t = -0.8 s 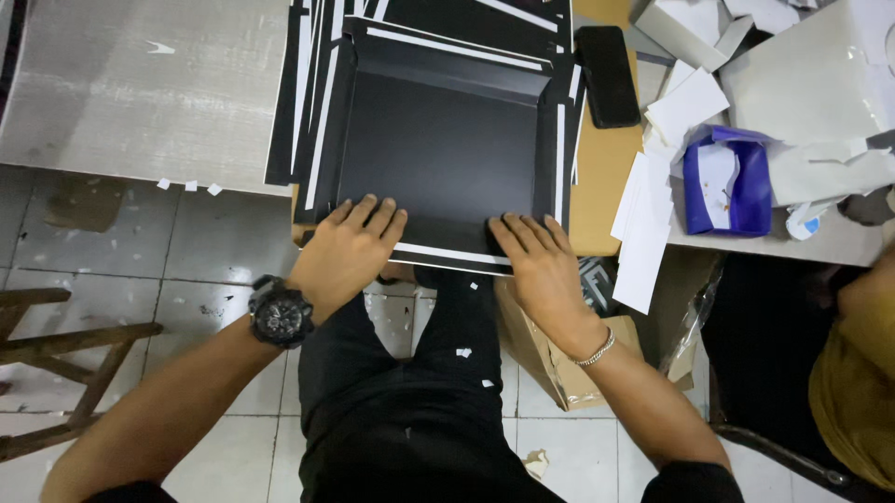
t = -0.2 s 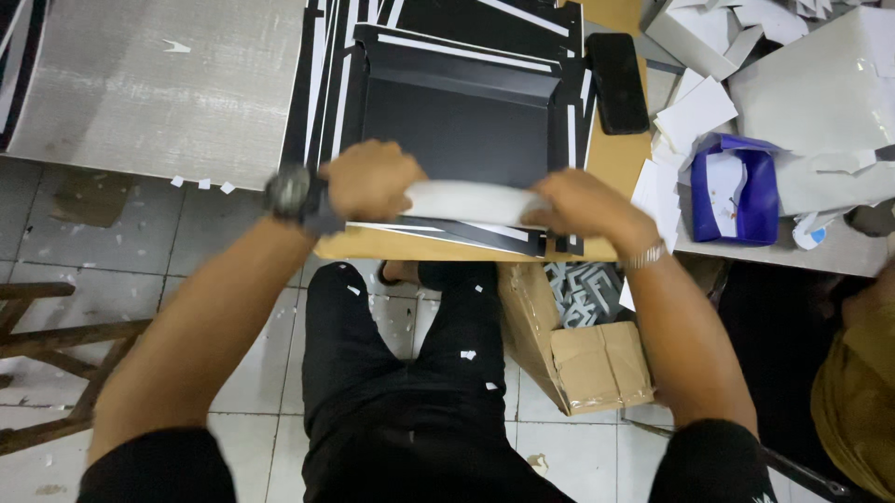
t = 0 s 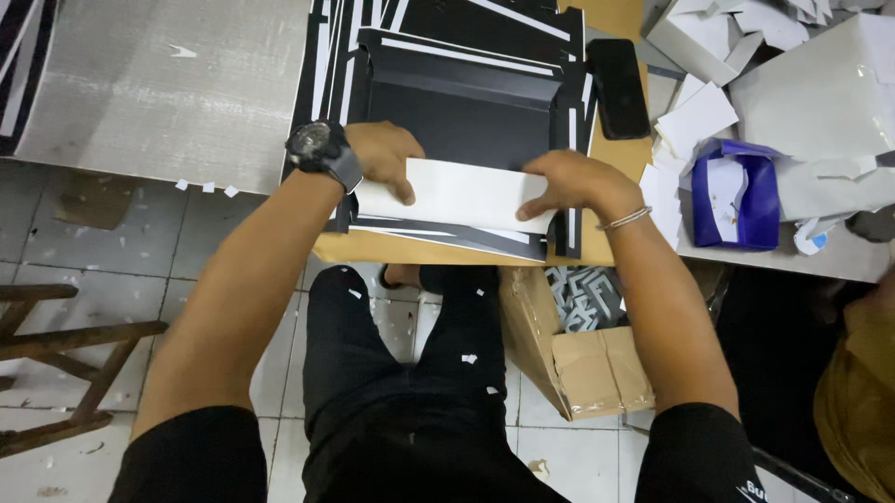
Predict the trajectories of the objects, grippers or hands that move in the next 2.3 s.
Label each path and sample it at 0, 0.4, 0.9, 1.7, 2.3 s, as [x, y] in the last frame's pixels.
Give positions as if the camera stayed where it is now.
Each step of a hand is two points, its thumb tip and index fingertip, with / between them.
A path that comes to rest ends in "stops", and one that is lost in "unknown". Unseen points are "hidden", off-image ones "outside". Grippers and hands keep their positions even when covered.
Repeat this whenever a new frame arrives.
left hand: [411, 203]/[420, 179] [411, 183]/[426, 152] [416, 183]/[428, 153] [409, 201]/[419, 158] [404, 186]/[408, 187]
right hand: [520, 217]/[526, 190] [493, 231]/[495, 160] [474, 247]/[472, 201] [460, 207]/[465, 153] [464, 197]/[464, 186]

